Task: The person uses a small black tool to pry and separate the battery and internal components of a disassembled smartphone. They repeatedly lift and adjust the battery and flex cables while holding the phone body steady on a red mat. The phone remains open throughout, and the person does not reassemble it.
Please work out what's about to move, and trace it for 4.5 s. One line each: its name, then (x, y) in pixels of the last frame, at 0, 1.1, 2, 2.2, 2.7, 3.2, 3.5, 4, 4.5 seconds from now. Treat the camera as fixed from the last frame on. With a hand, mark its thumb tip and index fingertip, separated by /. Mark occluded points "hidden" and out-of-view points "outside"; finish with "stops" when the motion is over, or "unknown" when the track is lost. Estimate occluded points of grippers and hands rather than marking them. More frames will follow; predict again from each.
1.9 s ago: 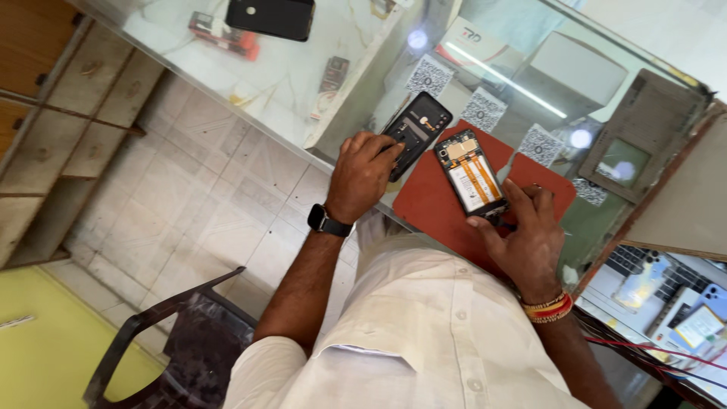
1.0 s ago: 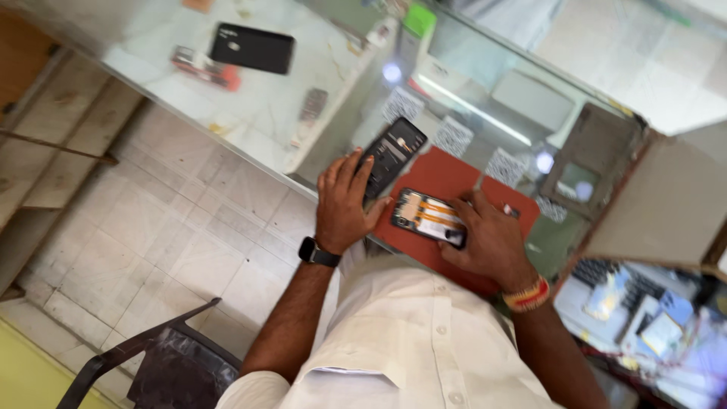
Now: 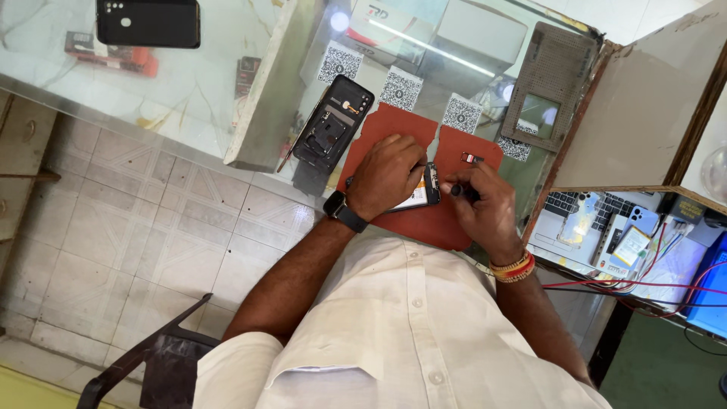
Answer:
small black screwdriver: (461, 190) (432, 216) (439, 212) (440, 213) (488, 198) (457, 236) (473, 237) (485, 247) (550, 158)
left hand: (423, 167)/(419, 163) (429, 169)/(427, 165) (318, 132)/(315, 120) (309, 136)/(309, 124) (387, 187)/(391, 183) (416, 199)/(422, 203) (423, 203)/(429, 207) (433, 207)/(439, 213) (377, 186)/(381, 182)
right hand: (449, 186)/(452, 180) (423, 214)/(421, 192) (432, 205)/(431, 182) (433, 206)/(432, 183) (454, 192)/(463, 188) (429, 202)/(437, 206) (430, 206)/(456, 212) (444, 212)/(471, 219) (518, 167)/(529, 151)

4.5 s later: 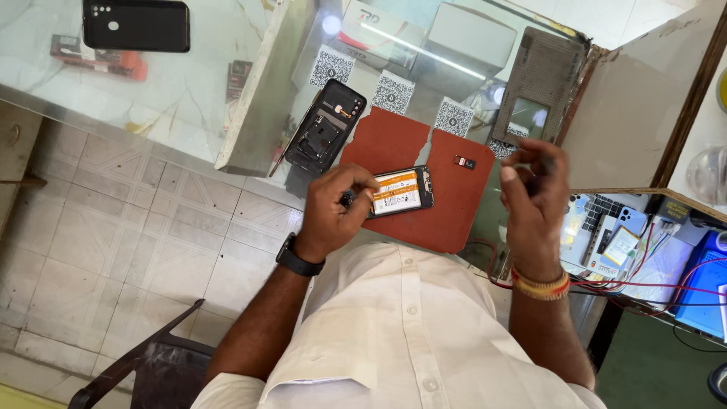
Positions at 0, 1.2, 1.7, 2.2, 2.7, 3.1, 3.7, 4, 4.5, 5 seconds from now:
small black screwdriver: (538, 162) (465, 167) (449, 167) hidden hidden hidden hidden hidden hidden hidden
left hand: (368, 191)/(372, 188) (402, 219)/(397, 179) (403, 217)/(396, 178) (404, 218)/(398, 179) (402, 212)/(396, 171) (401, 213)/(394, 172) (403, 219)/(393, 171) (379, 255)/(309, 168) (424, 235)/(426, 153) (251, 158)/(313, 107)
right hand: (508, 172)/(519, 156) (456, 167)/(479, 145) (439, 170)/(461, 150) (442, 158)/(446, 137) (443, 154)/(444, 133) (435, 157)/(440, 136) (434, 163)/(442, 138) (440, 160)/(444, 139) (448, 149)/(452, 125) (445, 151)/(452, 126)

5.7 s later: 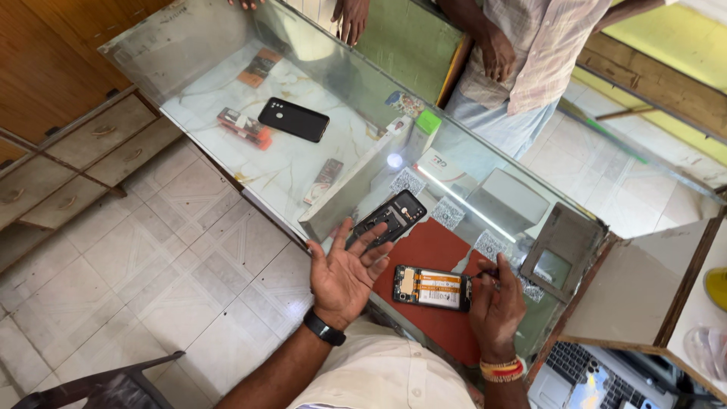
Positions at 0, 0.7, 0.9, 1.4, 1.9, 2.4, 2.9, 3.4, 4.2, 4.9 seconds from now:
small black screwdriver: hidden hidden (489, 280) (487, 289) (494, 292) (460, 293) (509, 327) (491, 330) (474, 306) (480, 294)
left hand: (305, 240)/(354, 216) (398, 287)/(407, 265) (390, 293)/(401, 271) (402, 297)/(414, 277) (403, 302)/(413, 283) (415, 300)/(419, 302) (375, 249)/(378, 247) (394, 268)/(400, 256) (391, 291)/(399, 286) (405, 269)/(408, 275)
right hand: (484, 275)/(497, 256) (485, 277)/(504, 258) (485, 280)/(502, 259) (473, 288)/(502, 275) (492, 295)/(518, 279) (456, 295)/(493, 279) (502, 324)/(546, 329) (490, 333)/(524, 334) (468, 304)/(489, 299) (476, 296)/(489, 277)

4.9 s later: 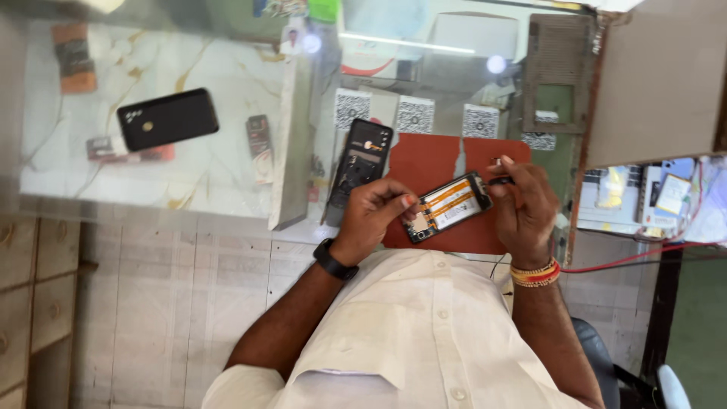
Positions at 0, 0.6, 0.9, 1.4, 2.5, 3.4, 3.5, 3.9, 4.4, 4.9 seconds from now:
small black screwdriver: (500, 181) (498, 184) (503, 184) (505, 187) (505, 188) (506, 184) (506, 185) (521, 185) (536, 202) (519, 201)
left hand: (408, 197)/(414, 200) (428, 224)/(429, 218) (429, 224)/(428, 220) (429, 226)/(423, 223) (425, 223)/(424, 220) (443, 231)/(440, 223) (448, 231)/(444, 220) (453, 213)/(451, 197) (445, 206)/(447, 205) (374, 192)/(366, 188)
right hand: (494, 182)/(502, 159) (487, 185)/(503, 164) (488, 186)/(509, 167) (504, 183)/(516, 162) (502, 186)/(514, 169) (489, 192)/(519, 164) (496, 184)/(517, 163) (520, 185)/(550, 159) (528, 203)/(580, 180) (513, 200)/(544, 179)

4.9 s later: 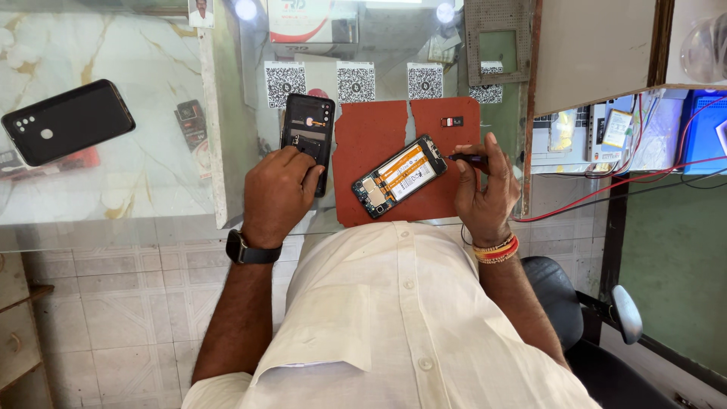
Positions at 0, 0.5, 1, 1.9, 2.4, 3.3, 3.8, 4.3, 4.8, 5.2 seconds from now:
small black screwdriver: (467, 158) (466, 157) (457, 155) (454, 151) (455, 151) (454, 146) (471, 157) (471, 164) stops
left hand: (320, 169)/(311, 166) (324, 172)/(323, 166) (309, 155)/(302, 146) (373, 189)/(367, 178) (373, 197)/(369, 186) (376, 194)/(373, 182) (400, 187)/(398, 170) (429, 155)/(426, 156) (435, 156)/(431, 154) (445, 165)/(435, 159)
right hand: (462, 157)/(488, 133) (459, 157)/(483, 133) (459, 153)/(465, 129) (454, 153)/(459, 129) (457, 155)/(463, 126) (451, 155)/(466, 129) (464, 160)/(497, 132) (465, 165)/(492, 143) stops

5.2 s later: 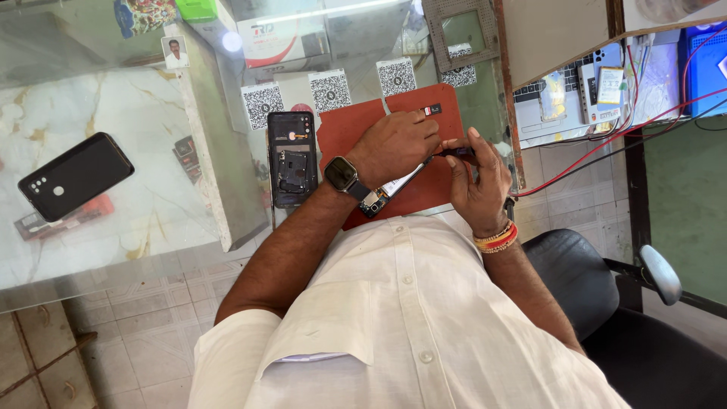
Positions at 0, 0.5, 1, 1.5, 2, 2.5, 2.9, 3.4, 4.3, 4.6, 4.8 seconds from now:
small black screwdriver: (456, 151) (447, 154) (441, 156) (442, 153) (444, 150) (446, 150) (446, 149) (445, 153) (458, 126) (431, 148) hidden
left hand: (436, 153)/(425, 149) (432, 147)/(424, 146) (416, 145)/(414, 141) (290, 168)/(285, 163) (290, 187)/(291, 163) (370, 194)/(364, 186) (385, 200)/(379, 195) (420, 186)/(423, 156) (338, 176)/(337, 174) (310, 178)/(312, 169) (358, 189)/(348, 169)
right hand: (452, 153)/(471, 126) (441, 154)/(457, 137) (433, 159)/(445, 132) (460, 152)/(452, 137) (436, 154)/(444, 131) (445, 149)/(449, 126) (437, 148)/(449, 124) (432, 160)/(452, 132) (460, 136)/(453, 108) (428, 149)/(424, 130) (414, 171)/(425, 139)

